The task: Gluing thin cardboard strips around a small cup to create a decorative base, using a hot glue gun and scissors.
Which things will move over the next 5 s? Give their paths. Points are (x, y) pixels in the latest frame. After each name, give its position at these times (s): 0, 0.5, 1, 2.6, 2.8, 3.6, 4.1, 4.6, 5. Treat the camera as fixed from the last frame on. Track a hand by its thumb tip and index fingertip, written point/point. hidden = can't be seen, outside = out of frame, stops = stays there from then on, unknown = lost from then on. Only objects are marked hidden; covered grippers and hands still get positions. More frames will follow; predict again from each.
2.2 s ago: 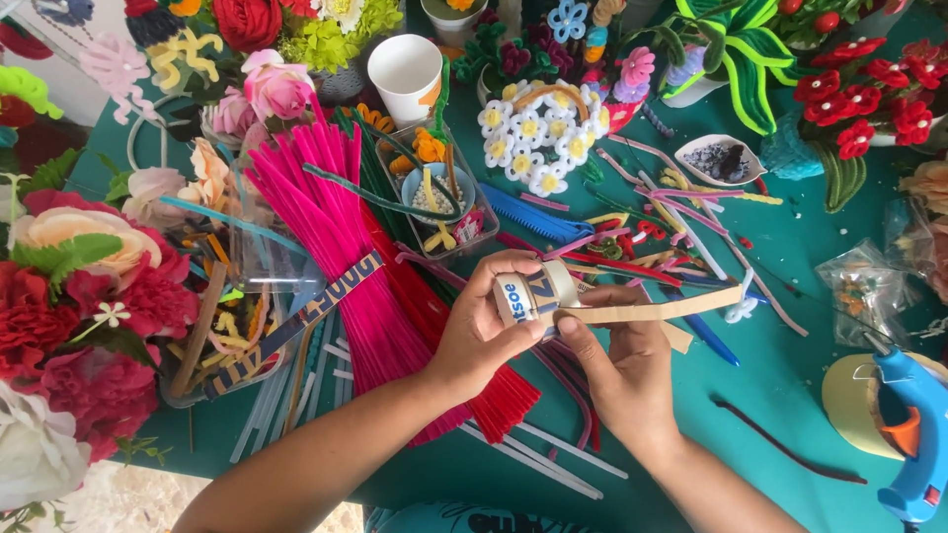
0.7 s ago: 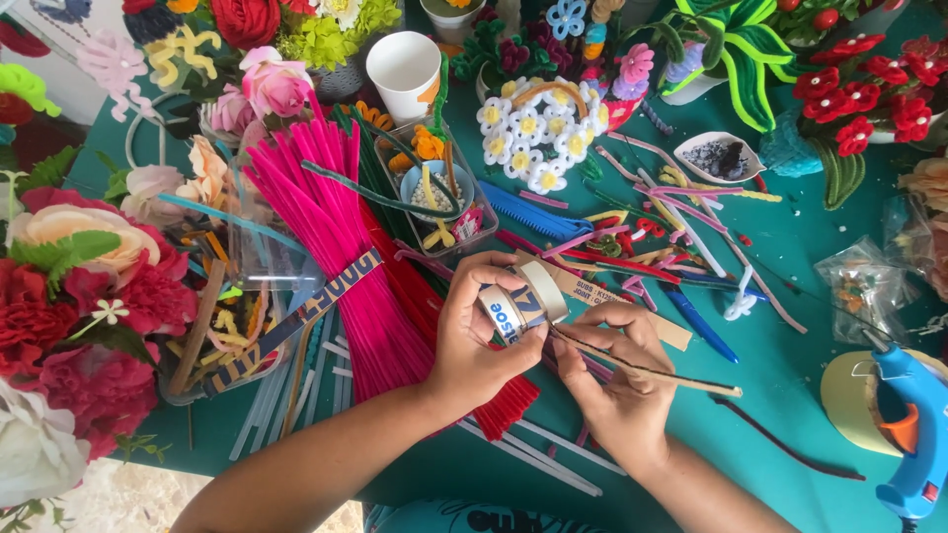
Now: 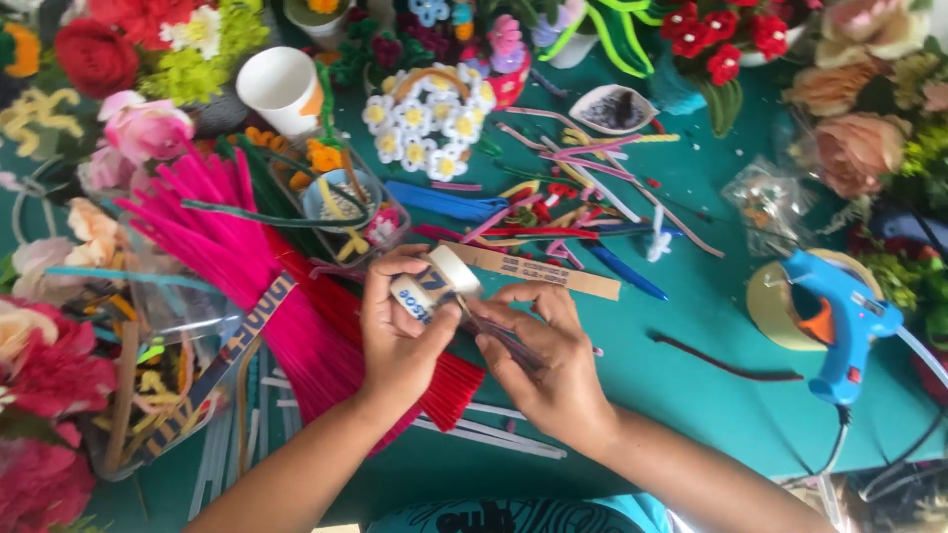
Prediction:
small white paper cup with blue lettering: (434, 284) (476, 285) (348, 269) (463, 275) (455, 282) stops
navy-printed cardboard band: (432, 283) (475, 297) (338, 287) (462, 266) (453, 272) stops
plain tan cardboard strip: (504, 335) (549, 238) hidden (544, 209) (537, 219) (543, 242) (535, 236) (539, 238) (542, 240)
black-handled scissors: hidden hidden outside hidden (594, 403) (523, 322) stops
left hand: (454, 310)/(420, 271) (476, 289)/(449, 252) (371, 278)/(373, 246) (469, 279)/(439, 243) (458, 292)/(435, 250) (469, 308)/(446, 253) (467, 307)/(440, 259) stops
right hand: (485, 339)/(474, 301) outside outside (668, 472)/(665, 396) (580, 437)/(582, 353) (531, 362)/(524, 294) stops

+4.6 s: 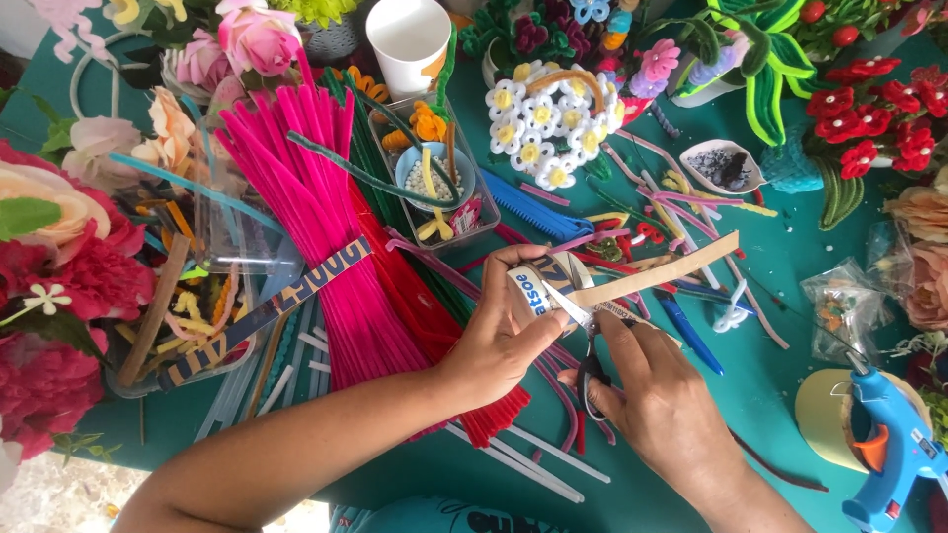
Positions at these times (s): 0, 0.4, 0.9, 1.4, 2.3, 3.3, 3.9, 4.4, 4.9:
small white paper cup with blue lettering: (548, 290) (547, 292) (547, 293) (549, 295) (546, 302) (503, 209) (308, 208) outside outside
navy-printed cardboard band: (551, 275) (550, 278) (550, 280) (551, 283) (541, 297) (505, 217) (323, 204) (20, 184) outside
plain tan cardboard strip: (662, 272) (663, 275) (664, 278) (680, 279) (635, 260) hidden hidden (400, 295) (391, 283)
black-handled scissors: (590, 343) (588, 345) (587, 347) (590, 349) (598, 405) (580, 478) stops
left hand: (561, 318)/(542, 262) (559, 319)/(540, 259) (559, 323)/(541, 262) (560, 326)/(544, 264) (545, 304)/(536, 257) (483, 222)/(479, 150) unknown
right hand: (589, 382)/(600, 315) (588, 386)/(602, 316) (587, 389)/(599, 327) (581, 396)/(598, 335) (593, 453)/(601, 404) (639, 288)/(634, 273) (539, 401)/(543, 364) (339, 368)/(295, 354) (310, 390)/(299, 363)

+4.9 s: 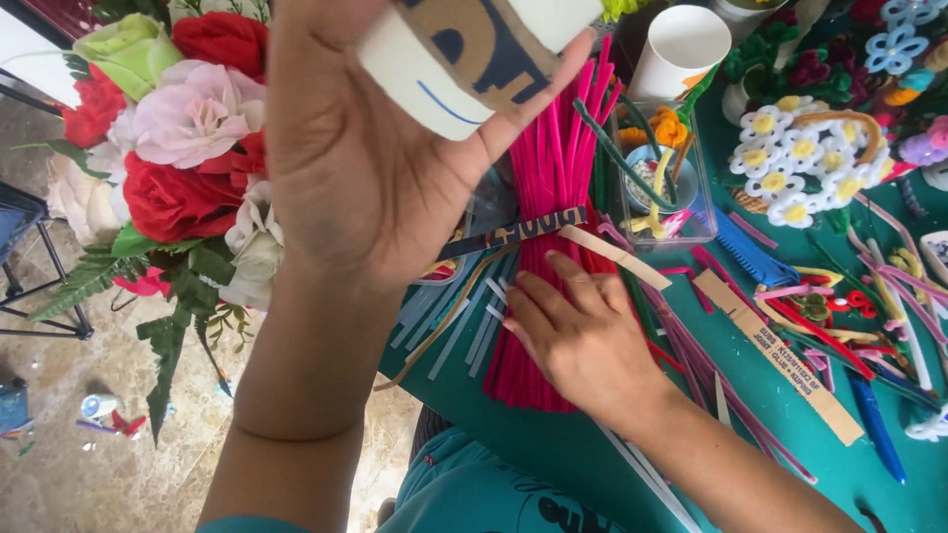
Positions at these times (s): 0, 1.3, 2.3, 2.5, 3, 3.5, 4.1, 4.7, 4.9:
small white paper cup with blue lettering: (474, 56) (585, 100) (685, 65) (774, 77) (818, 82) (826, 196) (849, 272) (835, 259) (828, 259)
navy-printed cardboard band: (474, 47) (569, 112) (688, 65) (758, 79) (809, 100) (773, 182) (812, 254) (801, 237) (795, 240)
left hand: (339, 3)/outside (530, 47)/outside outside (703, 7)/outside (815, 44)/outside (818, 130)/(869, 151) (862, 204)/(907, 217) (841, 210)/(876, 213) (835, 209)/(870, 205)
right hand: (509, 321)/(514, 294) (634, 398)/(615, 366) (586, 271)/(570, 240) (566, 244)/(531, 219) (714, 264)/(670, 241) (856, 302)/(810, 280) outside/(906, 299) outside outside

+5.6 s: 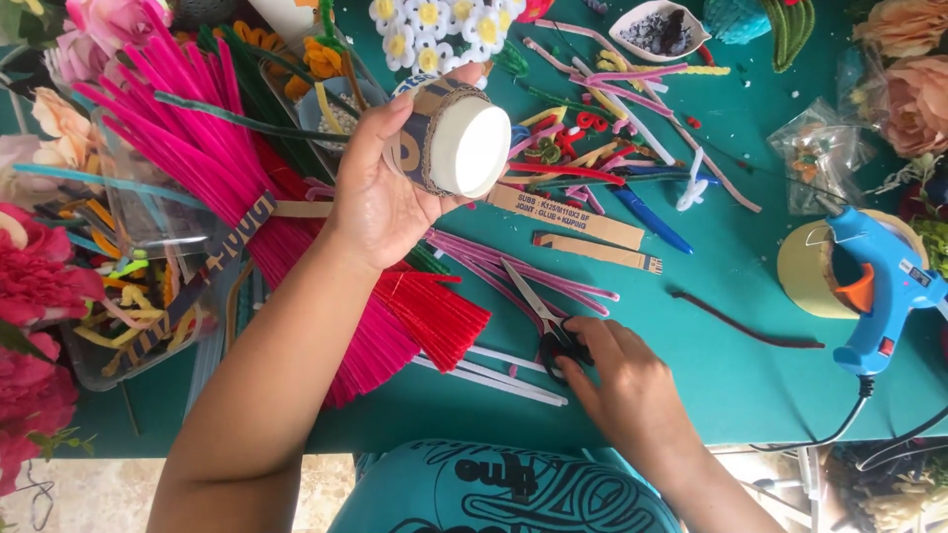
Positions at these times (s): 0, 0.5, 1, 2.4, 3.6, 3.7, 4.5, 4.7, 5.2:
small white paper cup with blue lettering: (449, 139) (454, 143) (462, 147) (507, 172) (499, 151) (504, 151) (466, 134) (472, 141) (491, 150)
navy-printed cardboard band: (415, 141) (421, 141) (431, 145) (544, 184) (497, 147) (506, 144) (479, 142) (484, 149) (498, 163)
black-handled scissors: (548, 326) (650, 331) (717, 355) (644, 334) stops
light blue hot glue gun: (886, 274) (886, 274) (886, 274) (886, 274) (891, 276) (901, 280) (712, 208) (688, 201) (656, 225)
left hand: (397, 106)/(447, 70) (409, 110)/(460, 76) (421, 114)/(475, 83) (508, 207)/(527, 113) (497, 188)/(501, 98) (505, 189)/(500, 94) (461, 144)/(473, 72) (464, 146)/(475, 76) (478, 148)/(495, 95)
right hand: (562, 365)/(572, 325) (678, 378)/(641, 322) (738, 407)/(702, 328) (521, 218)/(549, 110) (859, 310)/(909, 319) (879, 319)/(892, 319) (681, 266)/(663, 285) (666, 256)/(640, 256) (639, 260)/(618, 251)

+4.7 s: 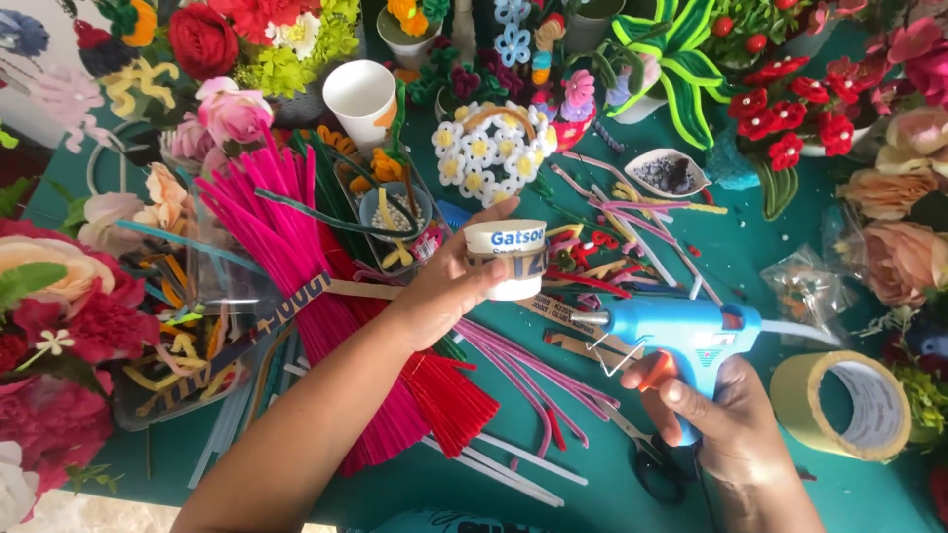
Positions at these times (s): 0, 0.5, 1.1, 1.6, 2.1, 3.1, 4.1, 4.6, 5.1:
small white paper cup with blue lettering: (507, 259) (522, 268) stops
navy-printed cardboard band: (515, 266) (526, 280) stops
light blue hot glue gun: (684, 338) (657, 351) (644, 351) (647, 347) (645, 348) (648, 346) stops
left hand: (501, 267)/(514, 205) (512, 271)/(528, 222) (517, 275)/(530, 225) (519, 274)/(531, 227) (519, 274)/(531, 227) (515, 266)/(526, 241) (516, 264)/(531, 235) (510, 259)/(529, 233) (504, 253)/(530, 227)
right hand: (664, 381)/(642, 375) (640, 378)/(622, 365) (630, 380)/(621, 370) (632, 376)/(622, 372) (630, 382)/(627, 364) (633, 381)/(633, 364) (633, 380)/(637, 362) (635, 381)/(639, 368) (638, 380)/(639, 375)

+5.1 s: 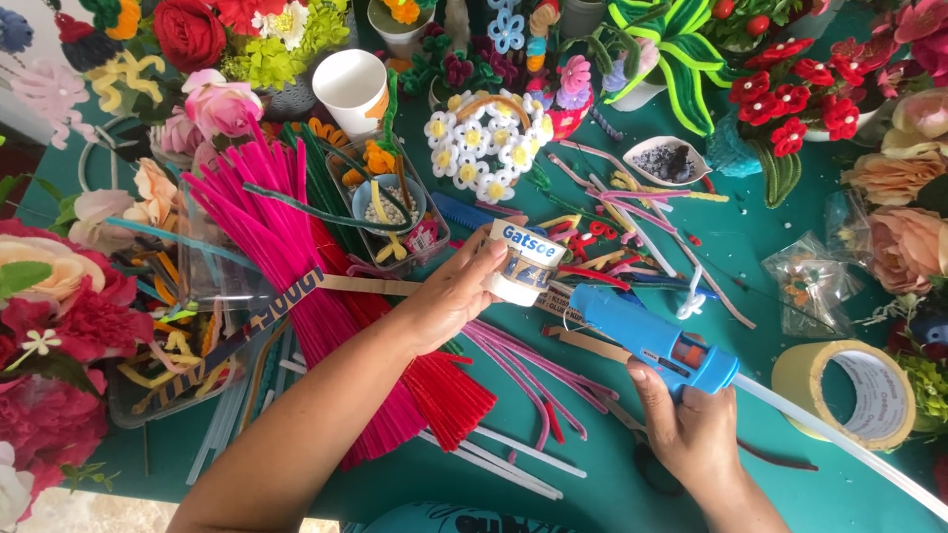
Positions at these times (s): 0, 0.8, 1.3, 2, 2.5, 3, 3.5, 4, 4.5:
navy-printed cardboard band: (523, 271) (520, 269) (519, 270) (514, 269) (513, 268) (512, 267) stops
light blue hot glue gun: (653, 339) (658, 339) (661, 340) (651, 345) (651, 345) (654, 341) (673, 334) (645, 343) (651, 341)
left hand: (498, 246)/(524, 219) (495, 241)/(527, 215) (491, 237)/(528, 219) (487, 235)/(527, 232) (485, 236)/(529, 232) (485, 233)/(531, 233) (466, 235)/(526, 233) (467, 233)/(522, 235) (474, 231)/(531, 240)
right hand: (636, 373)/(637, 368) (637, 373)/(643, 374) (640, 371)/(644, 378) (633, 379)/(638, 376) (632, 379)/(639, 374) (635, 377)/(641, 376) (661, 360)/(629, 397) (633, 373)/(611, 365) (638, 372)/(618, 371)

